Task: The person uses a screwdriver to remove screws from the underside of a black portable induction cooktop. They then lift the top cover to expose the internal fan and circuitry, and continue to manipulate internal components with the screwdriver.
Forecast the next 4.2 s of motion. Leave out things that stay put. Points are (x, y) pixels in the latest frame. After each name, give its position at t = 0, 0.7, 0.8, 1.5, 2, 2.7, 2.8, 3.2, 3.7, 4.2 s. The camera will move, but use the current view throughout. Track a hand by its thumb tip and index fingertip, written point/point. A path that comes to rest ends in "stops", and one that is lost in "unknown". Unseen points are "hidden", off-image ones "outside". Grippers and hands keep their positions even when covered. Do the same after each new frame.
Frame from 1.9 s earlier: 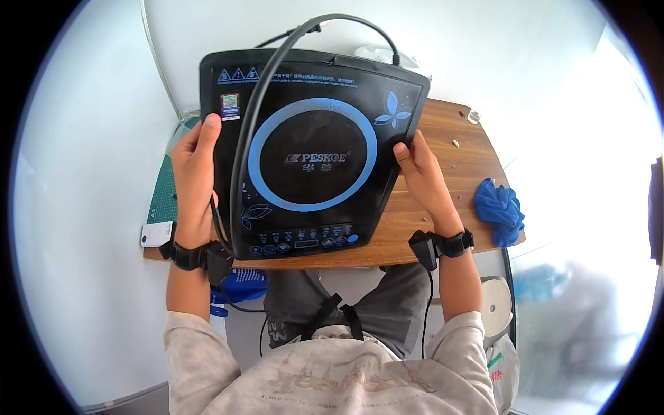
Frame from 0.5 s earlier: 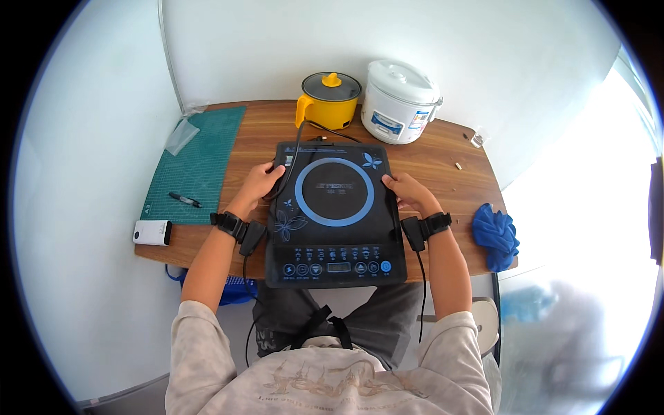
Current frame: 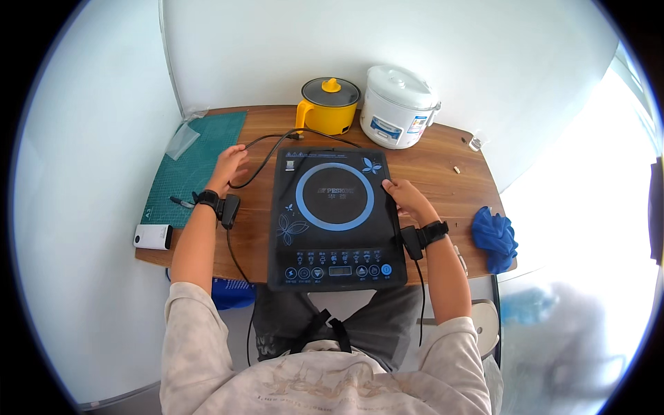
black cooktop top cover with blue ring: (336, 216) (338, 218) (341, 218) (341, 216) (336, 218) (335, 212) (334, 209) (337, 191) (295, 189) (274, 188)
black power cord: (259, 140) (259, 149) (262, 149) (232, 191) stops
left hand: (244, 150)/(244, 147) (273, 176)/(278, 170) (274, 175)/(280, 169) (261, 180)/(264, 170) (277, 247)/(276, 227) (269, 230)/(271, 216) (265, 223)/(269, 210) (258, 204)/(264, 190) (227, 241)/(209, 201) (208, 236)/(206, 215)
right hand: (384, 180)/(383, 194) (384, 180)/(386, 191) (385, 180)/(387, 191) (385, 183)/(389, 193) (397, 247)/(400, 232) (403, 237)/(399, 222) (405, 234)/(401, 221) (415, 217)/(407, 205) (386, 220)/(383, 195) (344, 221)/(347, 176)

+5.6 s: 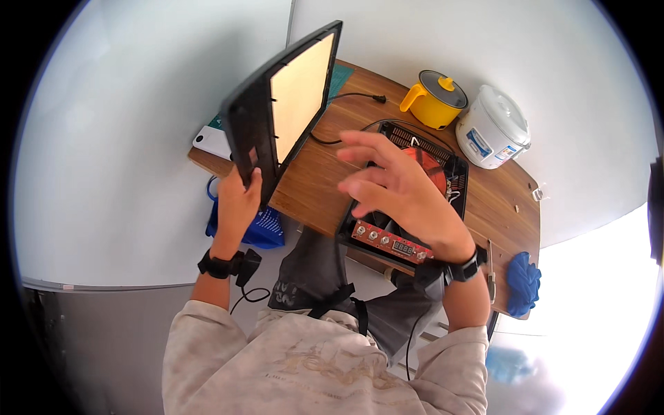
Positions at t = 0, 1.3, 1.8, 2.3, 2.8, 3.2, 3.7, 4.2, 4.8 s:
black cooktop top cover with blue ring: (285, 109) (251, 131) (255, 127) stops
screwdriver: (491, 272) (491, 272) (491, 272) (489, 264) (486, 263) (500, 278) (486, 267) (477, 196) (481, 210)
left hand: (255, 169)/(252, 150) (215, 170)/(217, 165) (218, 190)/(231, 199) (321, 198)/(318, 192) (332, 216)/(325, 213) (339, 226)/(322, 228) (337, 228)/(328, 230) (328, 213)/(320, 217) (394, 174)/(394, 171)
right hand: (354, 188)/(345, 139) (463, 290)/(466, 275) (480, 301)/(491, 294) (481, 275)/(492, 268) (479, 283)/(484, 276) (490, 295)/(492, 292) (477, 288)/(480, 284) (475, 216)/(474, 208) (479, 228)/(478, 220)

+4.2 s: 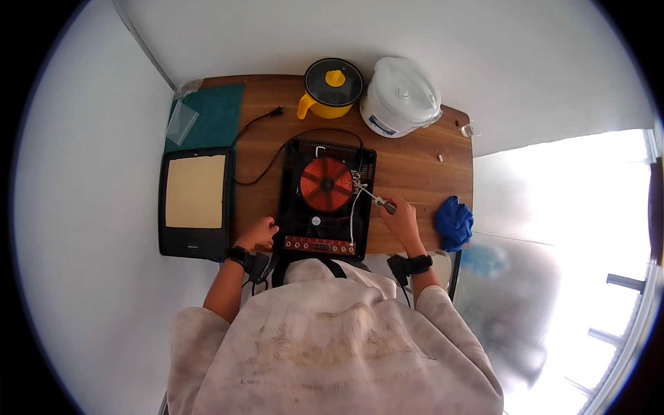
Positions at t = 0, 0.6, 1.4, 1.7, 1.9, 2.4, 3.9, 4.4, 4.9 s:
screwdriver: (378, 199) (389, 201) (429, 220) (405, 218) (401, 218) (410, 219) (421, 220) (385, 198) (369, 176)
left hand: (277, 228)/(273, 230) (308, 198)/(307, 193) (338, 185)/(335, 183) (348, 194)/(345, 193) (370, 202)/(367, 202) (363, 202)/(361, 201) (295, 173)/(285, 166) (298, 181)/(287, 171) (300, 185)/(291, 172)
right hand: (381, 210)/(382, 198) (391, 210)/(391, 201) (412, 227)/(410, 218) (384, 222)/(381, 219) (380, 217)/(376, 216) (392, 218)/(388, 220) (406, 226)/(410, 223) (384, 209)/(382, 201) (372, 186)/(370, 174)

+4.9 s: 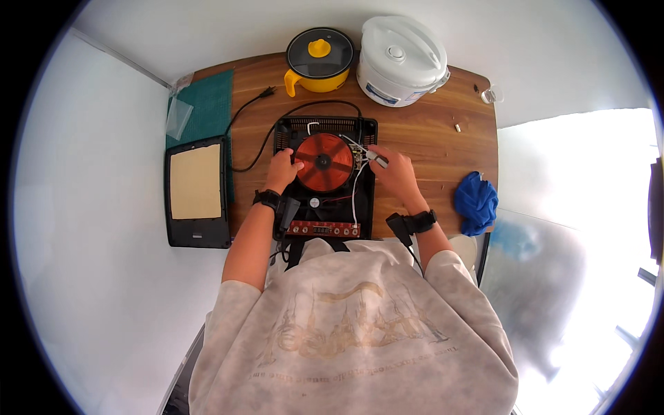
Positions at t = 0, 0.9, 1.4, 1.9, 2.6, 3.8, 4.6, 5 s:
screwdriver: (366, 151) (364, 149) (356, 130) (350, 129) hidden (365, 151) (359, 138) (354, 127)
right hand: (374, 162)/(372, 149) (372, 158)/(360, 148) (359, 130)/(365, 124) (351, 126)/(358, 117) (340, 129)/(340, 130) (367, 159)/(373, 152) (369, 141)/(365, 137) (367, 127)/(367, 128)

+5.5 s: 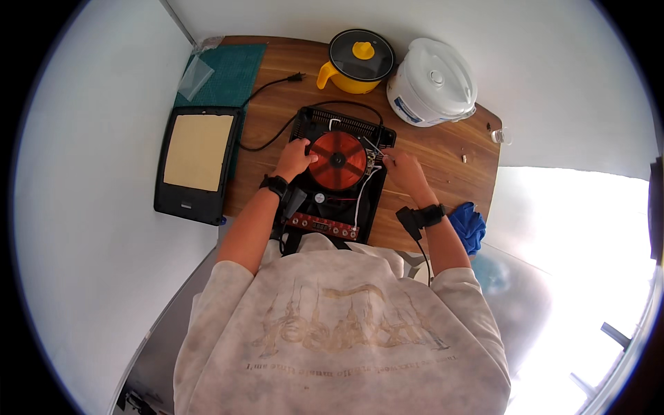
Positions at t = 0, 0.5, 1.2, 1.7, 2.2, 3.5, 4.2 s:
right hand: (385, 157)/(382, 151) (382, 157)/(380, 152) (380, 163)/(373, 164) (379, 160)/(373, 163) (378, 155)/(380, 155) stops

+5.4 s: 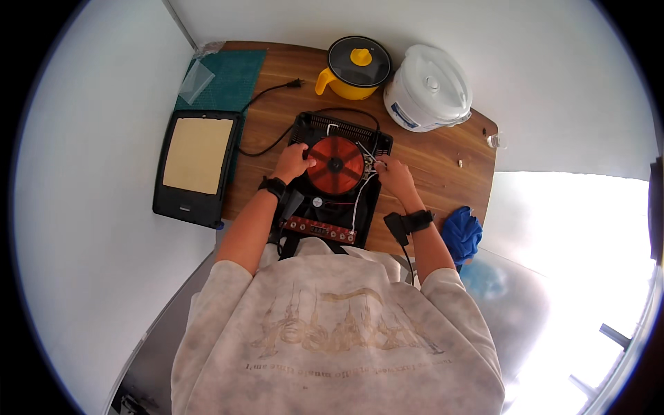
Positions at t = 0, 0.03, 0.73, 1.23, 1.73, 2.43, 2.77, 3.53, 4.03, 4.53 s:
screwdriver: (375, 159) (374, 158) (373, 161) (373, 161) (374, 160) (381, 133) (370, 134) (376, 155) (380, 167) (389, 173)
left hand: (314, 163)/(305, 148) (313, 163)/(305, 148) (313, 162)/(305, 149) (314, 161)/(305, 148) (313, 161)/(305, 148) (314, 160)/(305, 148) (313, 161)/(305, 148) (313, 161)/(305, 147) (312, 160)/(305, 148) (341, 142)/(342, 138)
right hand: (378, 163)/(377, 159) (377, 164)/(377, 160) (376, 164)/(374, 163) (377, 165)/(374, 163) (378, 166)/(378, 161) (378, 128)/(389, 121) (373, 123)/(387, 120) (371, 152)/(363, 139) (386, 178)/(387, 164) (392, 180)/(396, 171)

